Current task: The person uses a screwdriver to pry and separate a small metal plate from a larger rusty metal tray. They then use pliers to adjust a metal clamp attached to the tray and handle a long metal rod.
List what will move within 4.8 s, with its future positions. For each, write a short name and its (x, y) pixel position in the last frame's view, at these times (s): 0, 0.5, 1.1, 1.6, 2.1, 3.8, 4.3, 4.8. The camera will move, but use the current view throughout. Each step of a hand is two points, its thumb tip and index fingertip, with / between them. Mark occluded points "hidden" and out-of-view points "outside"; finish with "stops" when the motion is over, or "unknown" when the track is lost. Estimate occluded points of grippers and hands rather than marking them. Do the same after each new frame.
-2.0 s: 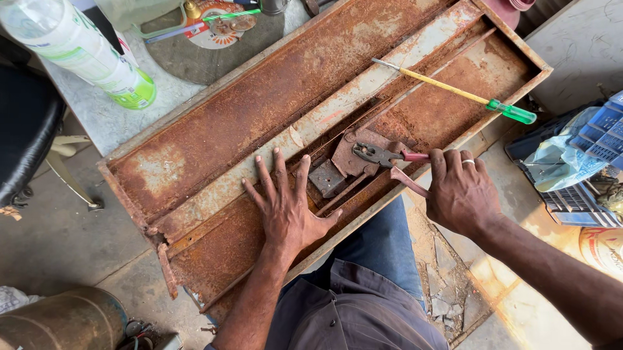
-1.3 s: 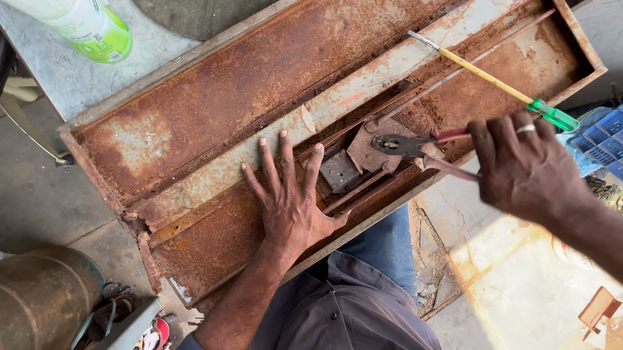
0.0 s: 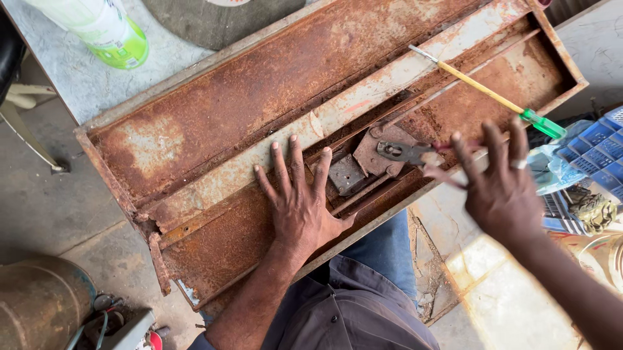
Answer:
pliers with pink-red handles: (423, 156) (415, 171) (417, 169) (417, 127) (479, 81) hidden hidden (404, 223)
right hand: (478, 172)/(449, 135) (432, 218)/(444, 174) (440, 201)/(441, 168) (473, 100)/(424, 79) (536, 90)/(533, 41) unknown

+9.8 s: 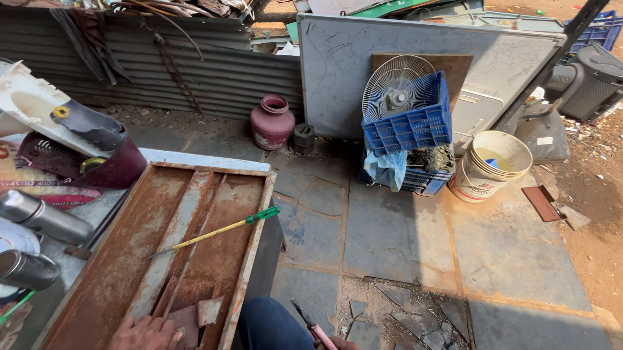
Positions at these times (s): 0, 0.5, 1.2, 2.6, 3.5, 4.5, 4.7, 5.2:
pliers with pink-red handles: (314, 329) (314, 327) (311, 313) (113, 302) (90, 327) stops
long yellow screwdriver with green handle: (214, 232) (214, 232) (214, 232) (214, 232) (142, 238) (74, 302) stops
left hand: (177, 336)/(160, 345) (167, 307)/(158, 301) (151, 341)/(146, 327) outside outside outside outside outside
right hand: outside/(304, 332) outside/(311, 337) (327, 349)/(314, 325) (164, 269)/(147, 269) (157, 229)/(139, 238) (194, 255)/(191, 250) (198, 253)/(195, 244) (200, 253)/(195, 246)

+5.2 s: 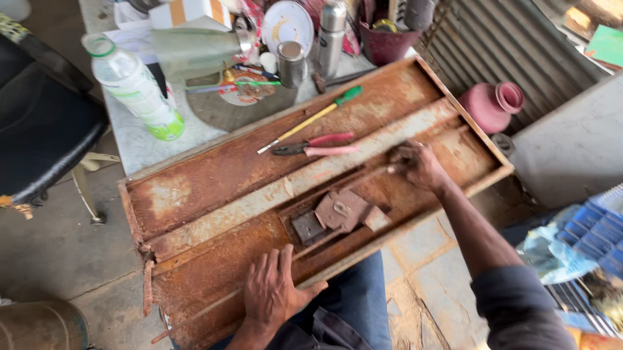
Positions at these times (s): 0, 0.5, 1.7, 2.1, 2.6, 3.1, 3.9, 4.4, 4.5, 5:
pliers with pink-red handles: (312, 147) (312, 147) (312, 147) (312, 147) (312, 147) (312, 147) (312, 147) (316, 129) (361, 127) (464, 183)
left hand: (327, 285)/(287, 245) (328, 287)/(287, 251) (283, 241)/(274, 237) (279, 237)/(278, 239) (348, 298)/(354, 263) (356, 259)/(367, 235) (357, 259)/(368, 235) (358, 258)/(368, 231) stops
right hand: (387, 168)/(389, 160) (387, 167)/(394, 152) (310, 282)/(315, 264) (309, 280)/(316, 264) (361, 229)/(371, 198) (371, 225)/(369, 198) (357, 215)/(362, 176) (334, 128)/(333, 127) (371, 134)/(370, 121) (456, 194)/(452, 176)

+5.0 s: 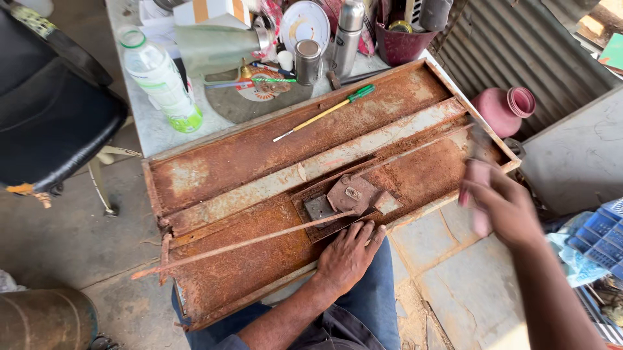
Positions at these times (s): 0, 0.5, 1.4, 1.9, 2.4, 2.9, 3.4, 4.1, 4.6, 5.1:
pliers with pink-red handles: (476, 175) (329, 142) stops
long yellow screwdriver with green handle: (325, 113) (325, 113) (396, 104) (449, 280) (430, 250) (414, 258) (427, 246) (417, 255) (411, 261) (407, 256)
left hand: (365, 248)/(378, 226) (367, 252)/(377, 226) (363, 247)/(376, 225) (337, 274)/(321, 251) (299, 260)/(267, 202) (302, 260)/(273, 209) (293, 256)/(265, 203) (266, 208)/(248, 187) (264, 209)/(248, 189) (266, 203)/(250, 182)
right hand: (467, 188)/(463, 171) (333, 133)/(328, 127) (399, 106)/(399, 96) (488, 333)/(477, 301) (472, 299)/(457, 265) (438, 287)/(438, 279) (457, 280)/(460, 261) (444, 285)/(442, 274) (433, 289)/(429, 284) (426, 290)/(425, 276)

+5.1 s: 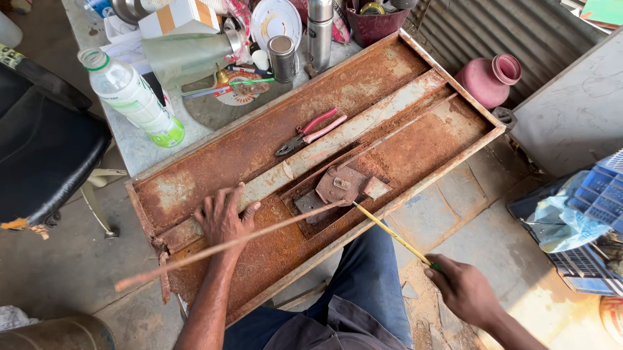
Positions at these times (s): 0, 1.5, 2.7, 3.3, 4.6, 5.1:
long yellow screwdriver with green handle: (402, 241) (408, 236) (380, 228) (429, 214) (417, 183) (427, 182)
rusty latch plate with long rods: (342, 185) (343, 183) (328, 150) (324, 150) (344, 185) (291, 201)
left hand: (258, 205)/(239, 187) (262, 204)/(242, 186) (261, 206)/(238, 189) (269, 152)/(284, 142) (294, 200)/(298, 193) (228, 227)/(239, 216)
right hand: (425, 271)/(423, 258) (433, 262)/(432, 244) (400, 279)/(401, 254) (448, 262)/(452, 248) (447, 211)/(443, 196) (458, 204)/(452, 189)

